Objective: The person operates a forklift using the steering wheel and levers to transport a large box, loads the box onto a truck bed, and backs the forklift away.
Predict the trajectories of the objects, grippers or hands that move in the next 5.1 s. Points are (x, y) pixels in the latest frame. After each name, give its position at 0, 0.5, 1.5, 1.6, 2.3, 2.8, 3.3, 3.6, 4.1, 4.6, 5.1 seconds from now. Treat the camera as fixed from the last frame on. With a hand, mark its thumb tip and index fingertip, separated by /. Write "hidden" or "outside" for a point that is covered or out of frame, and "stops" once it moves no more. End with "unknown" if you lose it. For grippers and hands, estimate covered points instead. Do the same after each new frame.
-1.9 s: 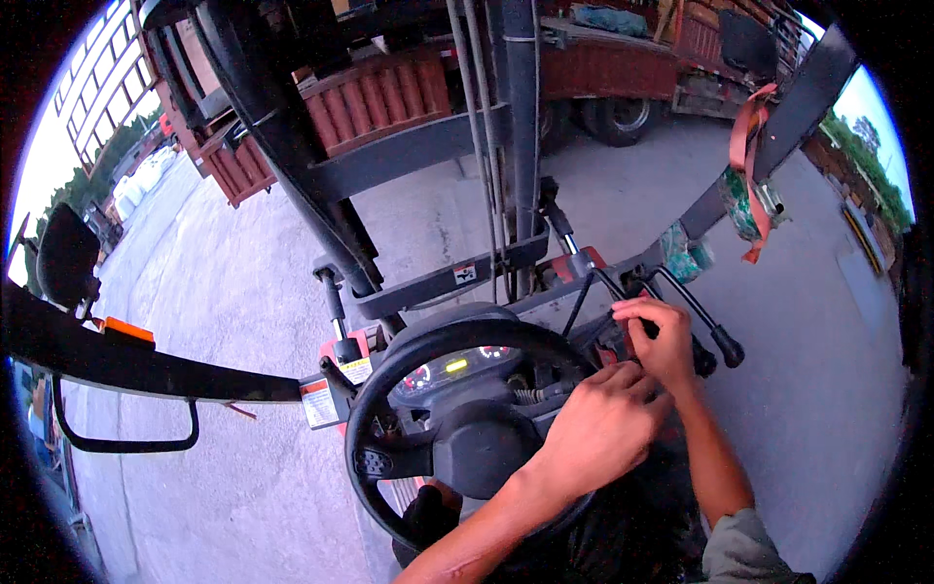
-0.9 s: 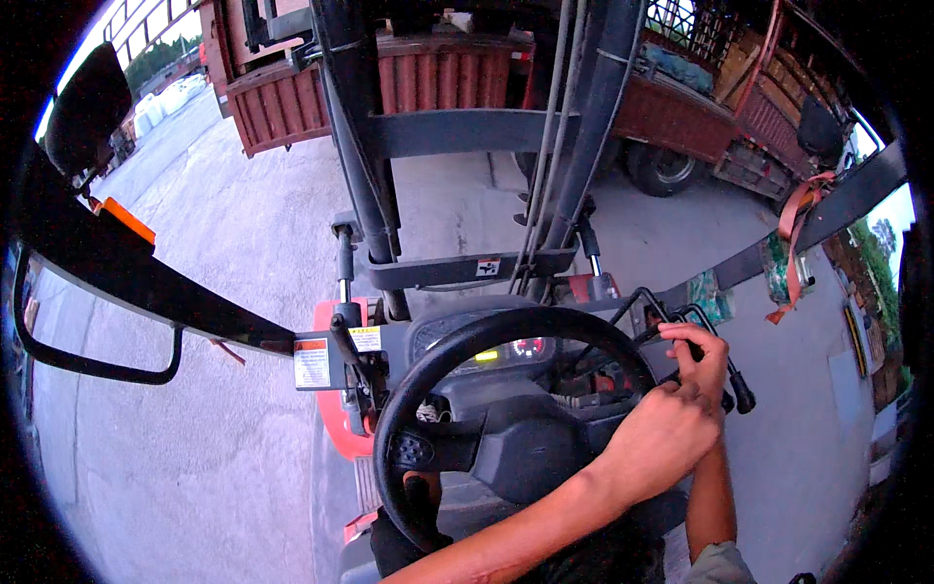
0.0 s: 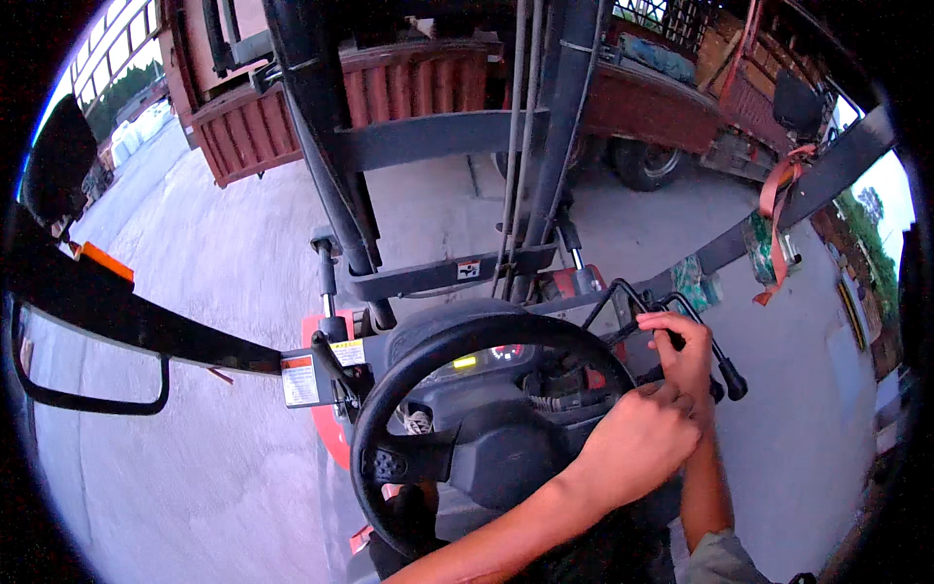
black steering wheel: (496, 441) (493, 441) (485, 437) (484, 438) (483, 439) (487, 440) (492, 443) (495, 443) (506, 448) (495, 438) (508, 423)
black hydraulic lift lever: (671, 337) (666, 334) (650, 345) (659, 385) (666, 393) (666, 393) (666, 393) (666, 393) (645, 381) (645, 368) (635, 353)
black hydraulic tilt lever: (715, 388) (715, 388) (715, 388) (715, 388) (715, 388) (695, 324) (695, 326) (718, 374) stops
red forklift: (471, 352) (471, 347) (479, 351) (477, 352) (478, 358) (477, 354) (481, 355) (491, 356) (498, 349) (501, 348) (476, 339)
left hand: (670, 442)/(673, 427) (662, 447)/(667, 430) (625, 445)/(653, 416) (621, 446)/(651, 416) (626, 425)/(643, 405) (623, 426)/(642, 402) (630, 437)/(653, 410) (630, 435)/(653, 410) (626, 438)/(652, 413) (533, 556)/(548, 542) (617, 354)/(620, 336)
right hand: (657, 333)/(645, 324) (651, 330)/(641, 322) (634, 341)/(630, 322) (645, 388)/(650, 357) (647, 467)/(644, 463) (684, 291)/(675, 280) (686, 301)/(679, 292) (678, 378)/(671, 367) (630, 415)/(623, 400) (637, 393)/(627, 389) (645, 381)/(637, 379)

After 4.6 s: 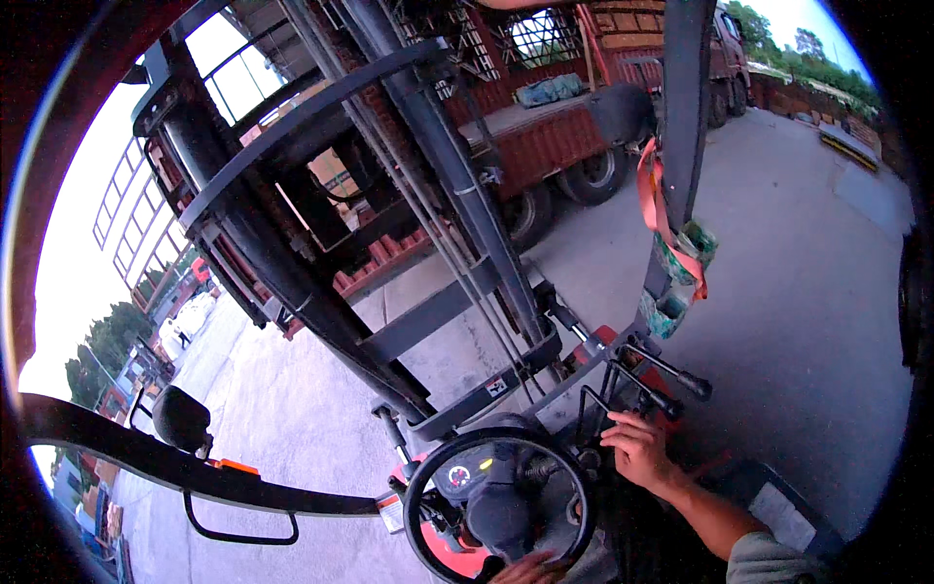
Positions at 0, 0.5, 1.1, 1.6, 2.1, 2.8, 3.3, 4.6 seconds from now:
black steering wheel: (499, 510) (512, 497) (538, 466) (555, 427) (566, 390) (560, 398) (577, 389) (617, 340)
black hydraulic lift lever: (614, 420) (613, 407) (638, 365) (631, 326) (617, 321) (627, 316) (635, 285) (630, 261)
red forklift: (485, 453) (480, 449) (493, 431) (504, 397) (519, 354) (516, 359) (518, 379) (554, 324)
left hand: outside/(561, 572) (575, 425)/(575, 410) (474, 466)/(474, 451) (516, 360)/(518, 341) (512, 346)/(519, 325) (566, 458)/(563, 450) (646, 303)/(638, 287) (605, 390)/(607, 383)
right hand: (617, 441)/(606, 442) (632, 424)/(623, 427) (636, 362)/(626, 366) (626, 329)/(620, 334) (616, 319)/(610, 322) (661, 349)/(648, 329) (634, 332)/(632, 326) (625, 260)/(619, 263)

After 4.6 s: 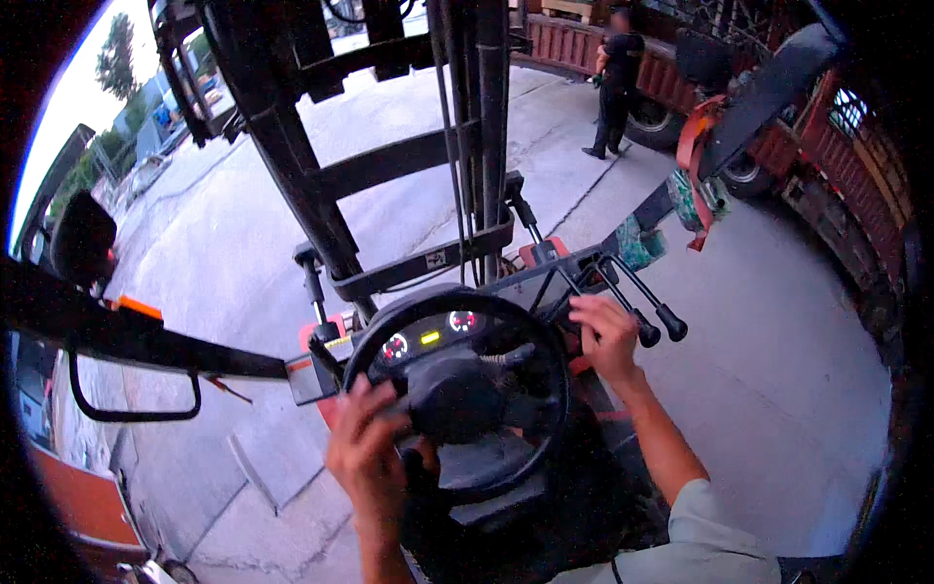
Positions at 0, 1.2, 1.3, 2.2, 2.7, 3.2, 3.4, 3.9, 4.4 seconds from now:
black steering wheel: (455, 397) (468, 393) (481, 385) (521, 288) (377, 318) (330, 117) (315, 49) outside hidden
black hydraulic lift lever: (593, 324) (581, 251) (591, 241) (607, 139) (555, 102) (510, 22) (507, 7) outside outside
red forklift: (430, 326) (438, 317) (442, 307) (444, 215) (374, 204) (351, 120) (344, 96) (286, 0) outside
left hand: (396, 426)/(400, 424) (592, 363)/(608, 342) (610, 364)/(624, 346) (350, 420)/(358, 394) (212, 412)/(206, 372) (106, 267)/(124, 218) (72, 209)/(91, 164) (109, 95)/(123, 69) outside
right hand: (584, 319)/(575, 317) (563, 245)/(557, 242) (573, 233)/(566, 232) (584, 136)/(575, 136) (512, 108)/(517, 110) (461, 36)/(467, 30) (459, 23)/(462, 14) outside (576, 38)/(556, 31)

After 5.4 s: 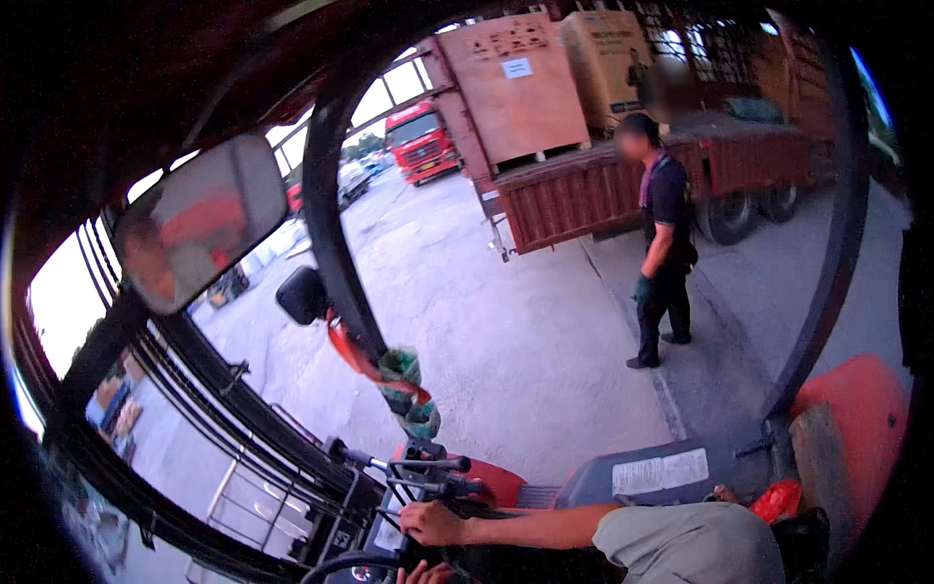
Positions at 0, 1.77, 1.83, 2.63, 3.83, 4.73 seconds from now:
black steering wheel: (355, 574) outside stops
left hand: outside/(452, 577) outside outside outside outside (444, 546)/(439, 540)
right hand: (406, 529)/(407, 529) (431, 528)/(424, 524) (425, 526)/(423, 525) (461, 538)/(457, 539) unknown

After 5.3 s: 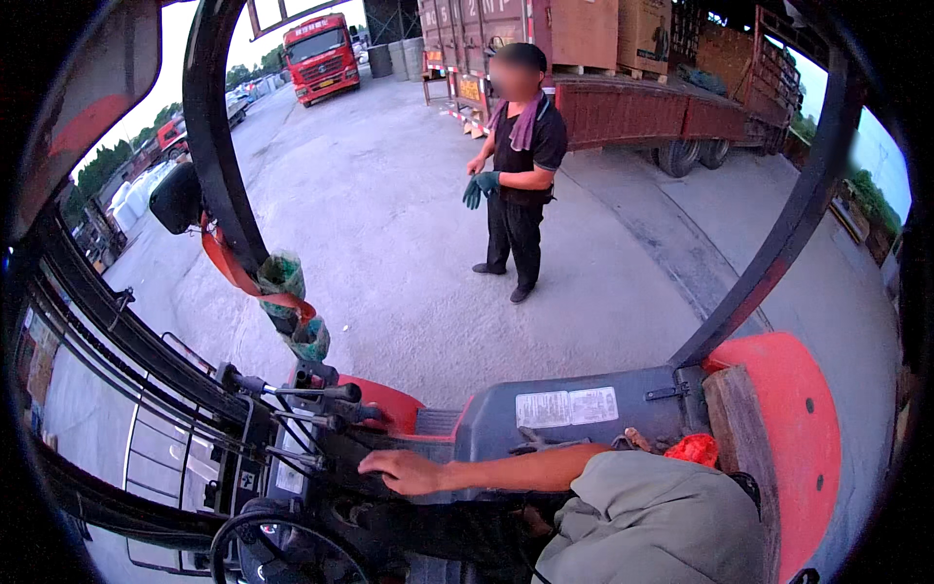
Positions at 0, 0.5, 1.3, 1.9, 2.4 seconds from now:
left hand: (363, 465)/(357, 461) (396, 448)/(390, 444) (432, 440)/(427, 436) (456, 562)/(452, 557) outside
right hand: (381, 480)/(352, 467) (379, 485)/(364, 482) (390, 541)/(368, 530) outside unknown

